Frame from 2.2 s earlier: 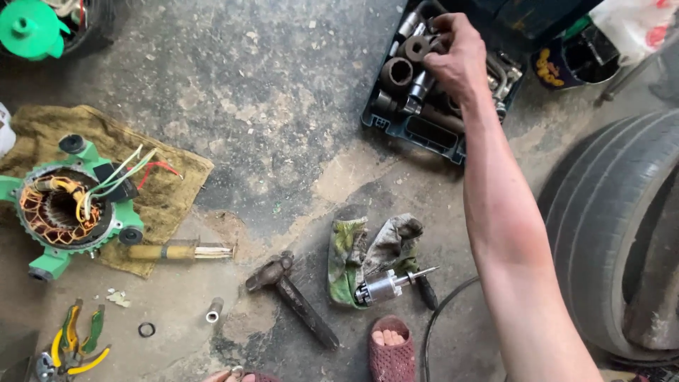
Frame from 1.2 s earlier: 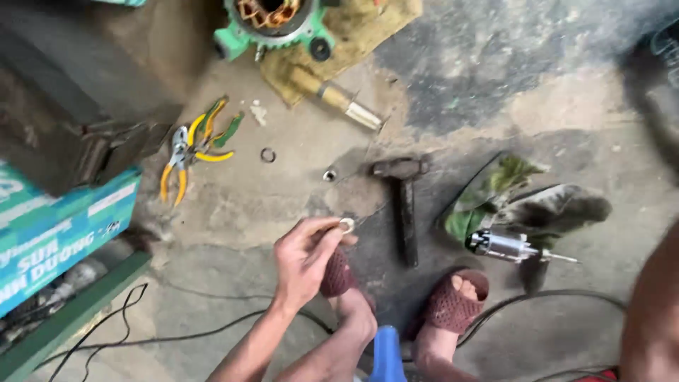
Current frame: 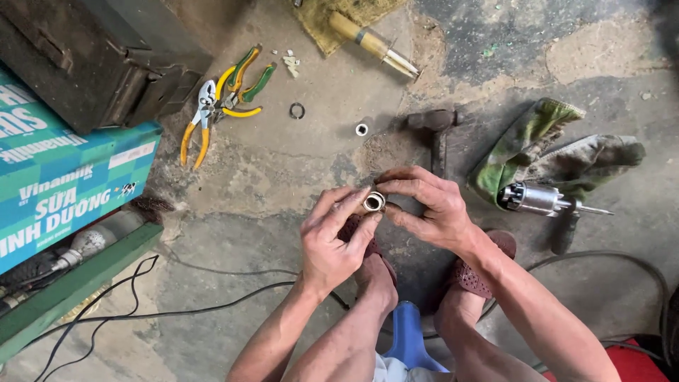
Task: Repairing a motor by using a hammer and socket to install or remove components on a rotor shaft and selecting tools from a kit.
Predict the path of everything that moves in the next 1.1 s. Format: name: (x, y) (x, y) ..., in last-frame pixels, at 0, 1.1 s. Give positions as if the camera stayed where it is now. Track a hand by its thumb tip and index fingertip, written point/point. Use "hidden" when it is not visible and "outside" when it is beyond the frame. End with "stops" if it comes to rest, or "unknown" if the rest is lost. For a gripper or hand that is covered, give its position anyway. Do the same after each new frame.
chrome socket: (376, 202) (390, 202)
left hand: (375, 211)/(367, 187) (397, 213)/(384, 191)
right hand: (380, 205)/(379, 190) (404, 192)/(394, 203)

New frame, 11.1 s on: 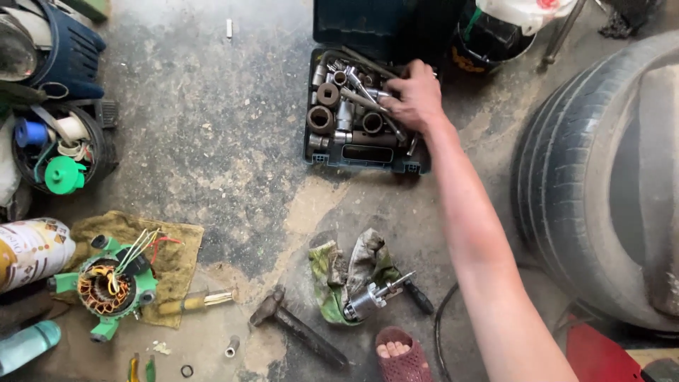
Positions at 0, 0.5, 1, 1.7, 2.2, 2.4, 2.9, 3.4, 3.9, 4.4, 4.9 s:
ball-peen hammer: (292, 324) (292, 324) (292, 324) (292, 324) (292, 324) (292, 324) (292, 324) (245, 372) outside outside outside
dark steel socket: hidden (394, 101) (338, 235) outside outside hidden hidden hidden hidden hidden hidden
right hand: (383, 96)/(386, 88) (395, 104)/(382, 97) (338, 240)/(327, 224) outside outside outside (299, 344)/(293, 309) outside/(247, 368) outside outside outside

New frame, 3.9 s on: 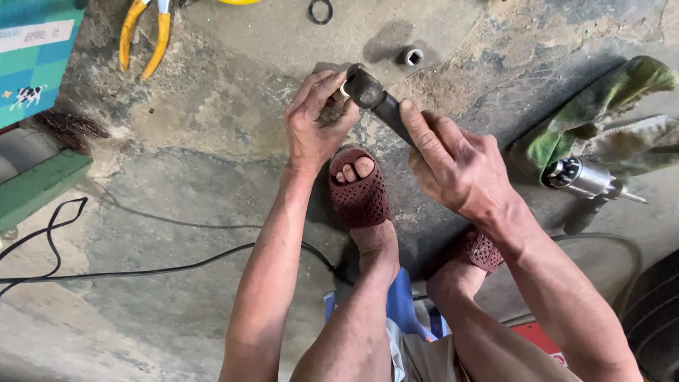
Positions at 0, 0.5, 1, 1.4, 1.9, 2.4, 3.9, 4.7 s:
ball-peen hammer: (386, 107) (376, 107) (379, 105) (383, 105) (383, 109) (381, 108) (484, 91) (484, 91)
small metal ring: hidden hidden hidden hidden hidden hidden (450, 188) (459, 200)
left hand: (351, 99)/(342, 74) (359, 97)/(344, 81) (355, 95)/(346, 82) (353, 95)/(345, 78) (361, 98)/(345, 79) (367, 100)/(343, 85) (440, 191)/(440, 185) (453, 201)/(448, 201)
right hand: (419, 144)/(407, 109) (411, 139)/(398, 106) (408, 138)/(401, 105) (410, 138)/(406, 102) (411, 142)/(405, 108) (406, 146)/(404, 111) (456, 202)/(461, 189) (469, 208)/(470, 204)

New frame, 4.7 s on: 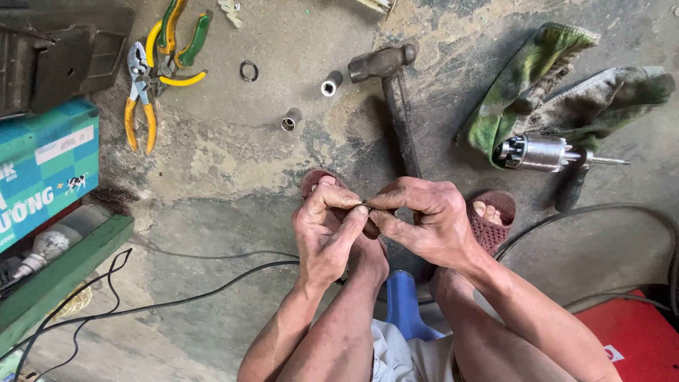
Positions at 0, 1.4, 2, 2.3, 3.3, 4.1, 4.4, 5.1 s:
metal motor rotor with shaft: (541, 153) (541, 153) (541, 153) (541, 153) (538, 157) (357, 150) (398, 140) (406, 147)
dirty green and white rag: (557, 101) (557, 101) (557, 101) (557, 101) (557, 101) (548, 107) (540, 112) (552, 109)
small metal ring: (364, 204) (365, 214) (367, 180) (472, 140) hidden hidden hidden hidden
left hand: (363, 205)/(357, 206) (359, 221)/(365, 216) (389, 183)/(393, 174) (463, 139)/(474, 134) (511, 176)/(547, 144) (407, 154)/(362, 117) (422, 142)/(403, 99) (436, 156)/(415, 120)
right hand: (374, 209)/(366, 206) (366, 205)/(366, 206) (385, 219)/(383, 210) (496, 218)/(493, 200) (584, 179)/(604, 165) (484, 174)/(505, 154) (457, 183)/(467, 161) (490, 167)/(508, 148)

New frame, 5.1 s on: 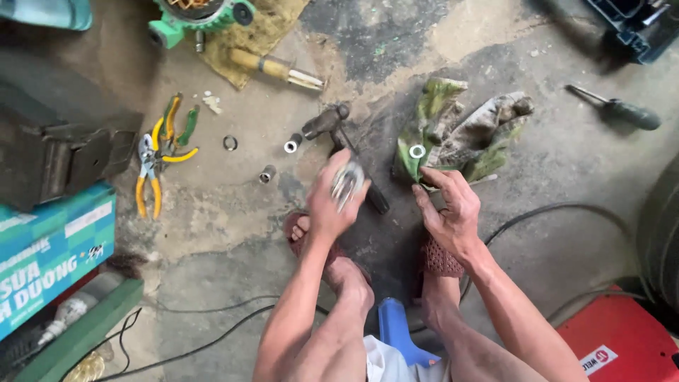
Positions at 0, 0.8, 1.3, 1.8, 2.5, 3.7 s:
metal motor rotor with shaft: (347, 180) (358, 204) (393, 214) (435, 218) (527, 212) (466, 156)
dirty green and white rag: (458, 136) (453, 133) (453, 133) (453, 133) (453, 133) (451, 102)
left hand: (370, 184)/(346, 159) (336, 179)/(375, 178) (390, 206)/(377, 207) (389, 184)/(358, 175) (435, 193)/(411, 161) (410, 162)/(420, 152)
right hand: (415, 186)/(422, 169) (352, 223)/(358, 176) (367, 238)/(389, 183) (408, 239)/(445, 190) (495, 224)/(551, 186) (444, 168)/(475, 130)

